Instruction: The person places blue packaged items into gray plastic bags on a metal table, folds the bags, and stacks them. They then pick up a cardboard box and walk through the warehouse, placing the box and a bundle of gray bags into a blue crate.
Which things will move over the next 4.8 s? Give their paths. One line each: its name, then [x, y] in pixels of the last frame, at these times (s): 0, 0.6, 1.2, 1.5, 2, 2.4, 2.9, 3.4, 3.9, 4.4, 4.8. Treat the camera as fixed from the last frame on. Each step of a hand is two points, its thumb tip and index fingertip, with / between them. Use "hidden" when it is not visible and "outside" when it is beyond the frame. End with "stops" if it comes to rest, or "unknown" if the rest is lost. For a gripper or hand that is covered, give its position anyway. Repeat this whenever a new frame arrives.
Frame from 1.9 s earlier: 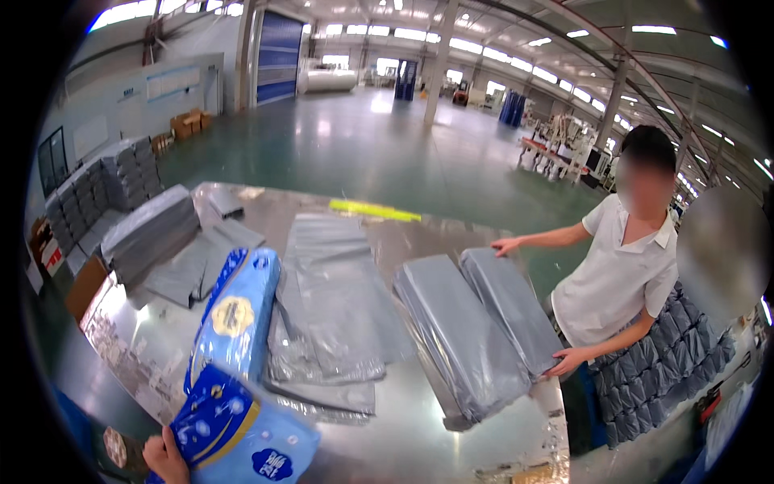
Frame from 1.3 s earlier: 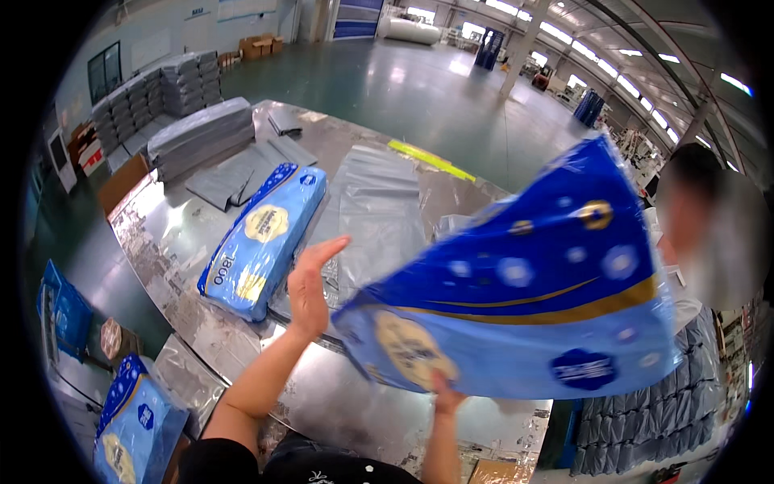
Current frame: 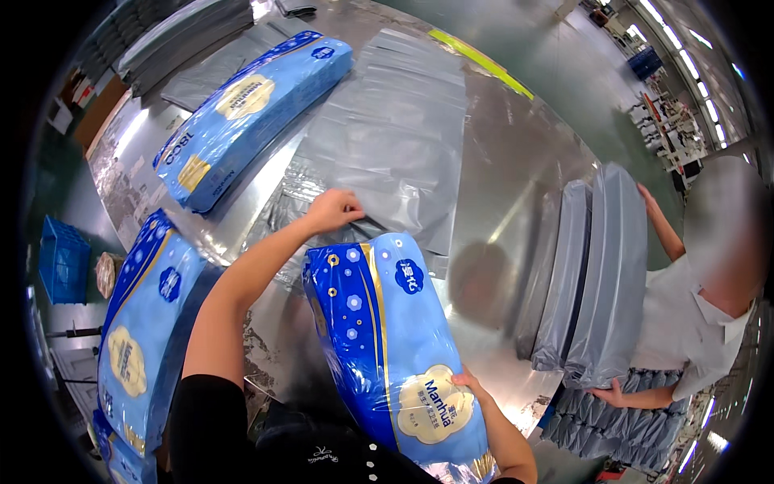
blue Manhua tissue pack: [399, 357] [407, 295] [391, 286] [394, 279] [397, 284] [389, 276] [400, 276] [375, 332] hidden hidden hidden
gray plastic mailer bag: [393, 163] [412, 120] [413, 123] [429, 114] [424, 106] [424, 122] [431, 109] [405, 203] [391, 311] [398, 248] [397, 200]
blue Manhua tissue pack: [252, 111] [252, 111] [252, 111] [252, 111] [252, 111] [252, 111] [252, 111] [252, 111] [252, 111] [224, 97] [188, 98]
left hand: [358, 217]/[356, 212] [361, 162]/[363, 156] [361, 158]/[363, 155] [375, 145]/[372, 129] [384, 135]/[383, 137] [359, 149]/[358, 150] [373, 149]/[371, 143] [330, 290]/[332, 289] [309, 427]/[304, 421] [173, 159]/[182, 168] [126, 161]/[135, 167]
right hand: [455, 367]/[435, 356] [451, 302]/[438, 295] [454, 214]/[454, 212] [463, 205]/[468, 198] [459, 210]/[466, 202] [454, 206]/[460, 203] [451, 219]/[449, 217] [437, 319]/[436, 316] [419, 409]/[421, 405] [421, 366]/[436, 350] [403, 349]/[421, 342]

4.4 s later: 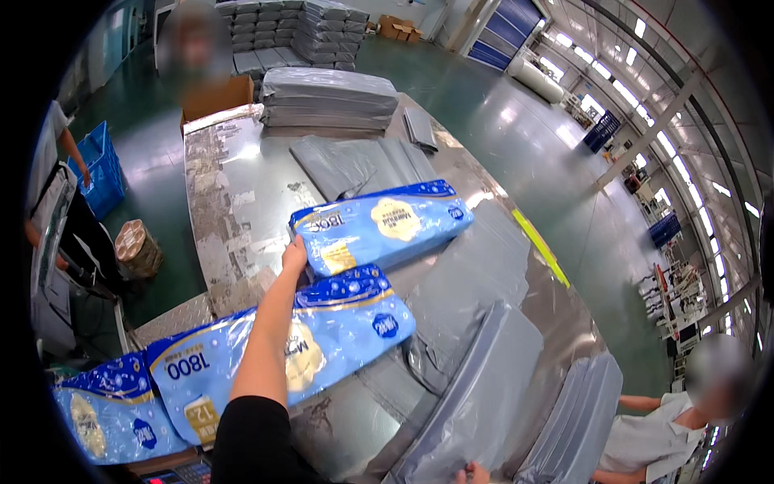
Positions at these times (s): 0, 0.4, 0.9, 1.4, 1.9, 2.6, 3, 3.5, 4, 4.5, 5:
gray plastic mailer bag: [472, 399] [485, 371] [502, 387] [496, 404] [483, 404] [478, 421] [470, 426] [465, 422] [472, 416] [475, 401] [473, 423]
blue Manhua tissue pack: [385, 227] [355, 204] [335, 213] [354, 202] [250, 251] stops
blue Manhua tissue pack: [290, 353] [290, 353] [290, 353] [290, 353] [290, 353] [407, 269] [382, 279] stops
left hand: [309, 239]/[308, 250] [259, 200]/[262, 210] [264, 218]/[268, 203] [352, 255]/[380, 242] [371, 259]/[375, 244] [471, 232]/[461, 217] outside [375, 480]/[368, 477] outside outside outside
right hand: [462, 479]/[474, 471] [457, 464]/[469, 463] [455, 476]/[469, 474] [458, 478]/[464, 479] [454, 474]/[462, 473] [457, 481]/[464, 480] outside outside [403, 483]/[411, 476] outside outside

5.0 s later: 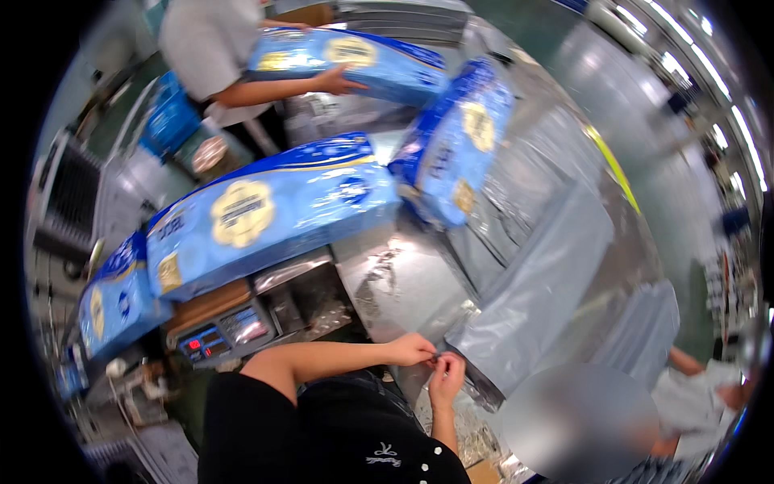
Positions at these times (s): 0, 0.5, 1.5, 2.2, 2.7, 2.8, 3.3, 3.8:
gray plastic mailer bag: [536, 290] [537, 297] [541, 277] [644, 361] [635, 390] [653, 371] stops
blue Manhua tissue pack: [456, 139] [456, 139] [456, 139] [456, 139] [451, 131] [445, 132] [409, 218] [496, 250]
left hand: [433, 356]/[434, 359] [405, 353]/[411, 351] [450, 292]/[454, 287] [603, 387]/[618, 374] [387, 182]/[379, 165] [385, 181]/[379, 170] [355, 211]/[361, 213] [431, 250]/[431, 234]
right hand: [442, 358]/[446, 355] [435, 468]/[431, 469] [514, 364]/[513, 360] [625, 457]/[627, 439] [633, 439]/[649, 435] [637, 404]/[650, 397] [452, 232]/[452, 233] [488, 304]/[505, 303]

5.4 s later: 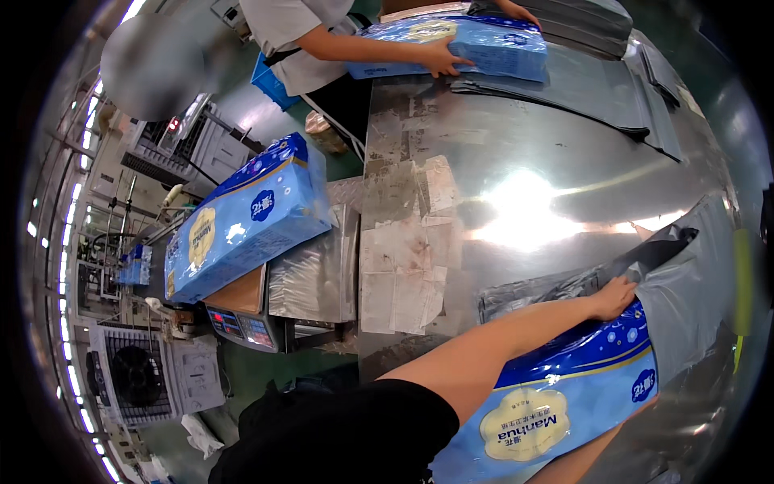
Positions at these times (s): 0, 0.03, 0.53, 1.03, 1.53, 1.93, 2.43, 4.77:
blue Manhua tissue pack: [550, 405] [551, 407] [456, 427] hidden hidden hidden hidden hidden
gray plastic mailer bag: [689, 302] [692, 311] [595, 374] [585, 403] [587, 389] [596, 385] [578, 373] hidden
blue Manhua tissue pack: [236, 224] [236, 224] [236, 224] [236, 224] [236, 224] [236, 224] [236, 224] [380, 225]
left hand: [632, 294]/[635, 288] [636, 300]/[639, 296] [469, 361]/[485, 360] [450, 386]/[448, 380] [433, 376]/[426, 372] [410, 390]/[407, 390] [407, 382]/[408, 387] [341, 177]/[303, 147]
right hand: [653, 390]/[660, 386] [651, 396]/[657, 393] [497, 461]/[500, 459] [471, 480]/outside [417, 424]/[425, 422] [457, 410]/[473, 405] [404, 400]/[409, 397] unknown

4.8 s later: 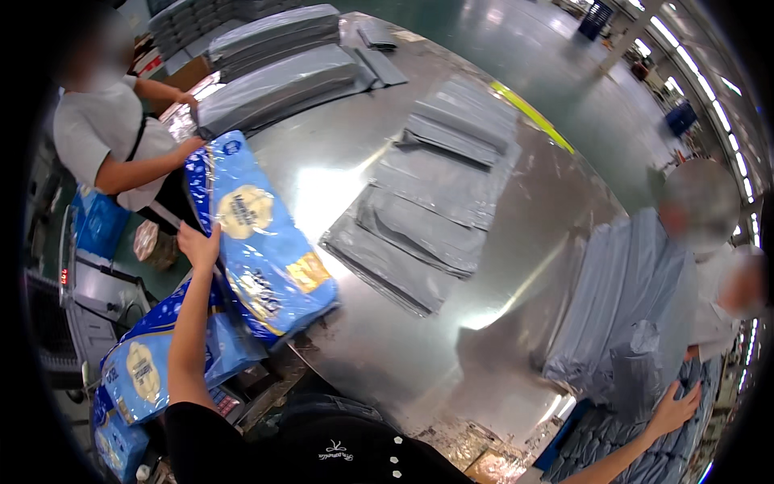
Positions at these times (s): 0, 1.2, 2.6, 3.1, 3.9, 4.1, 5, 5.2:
blue Manhua tissue pack: [256, 236] [410, 301] [430, 275] [429, 269] [417, 274] [416, 299] hidden hidden
gray plastic mailer bag: hidden hidden [467, 154] [468, 167] [446, 169] [449, 187] [428, 226] [427, 228]
left hand: [226, 219]/[197, 220] [368, 279]/[369, 276] [435, 174]/[435, 169] [428, 186]/[426, 172] [394, 220]/[395, 217] [379, 253]/[380, 252] [359, 333]/[357, 332] [348, 336]/[348, 339]
right hand: [680, 389]/[694, 381] [396, 401]/[402, 398] [508, 201]/[508, 202] [504, 218]/[511, 215] [476, 234]/[473, 232] [468, 264]/[465, 261] [470, 362]/[459, 361] [457, 366]/[458, 370]

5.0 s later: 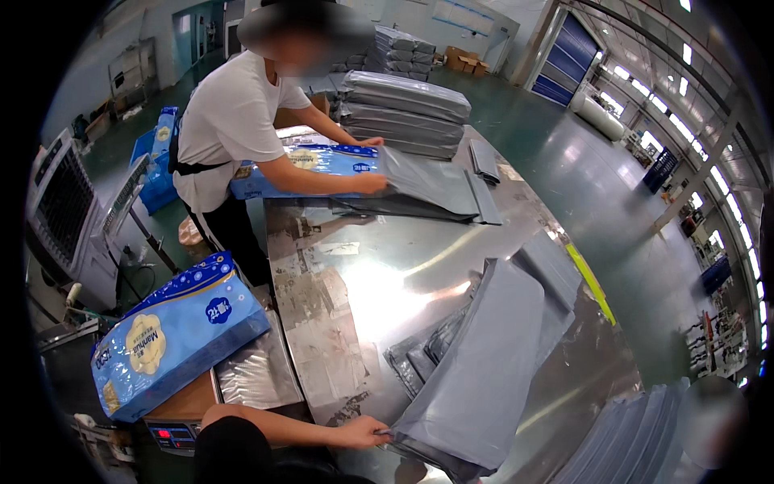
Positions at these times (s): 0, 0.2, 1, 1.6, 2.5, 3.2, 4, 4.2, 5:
gray plastic mailer bag: [478, 369] [473, 368] [467, 365] [462, 364] [465, 374] [480, 366] outside [674, 471] hidden
left hand: [385, 438]/[380, 435] [366, 433]/[364, 435] [361, 439]/[362, 441] [344, 435]/[353, 436] [350, 406]/[358, 405] [419, 374]/[423, 355] [519, 439]/[542, 436] [457, 391]/[469, 374] [431, 397]/[435, 383]
right hand: outside/[457, 482] outside [391, 440]/[399, 431] outside [457, 476]/[459, 471] [494, 420]/[484, 408] unknown

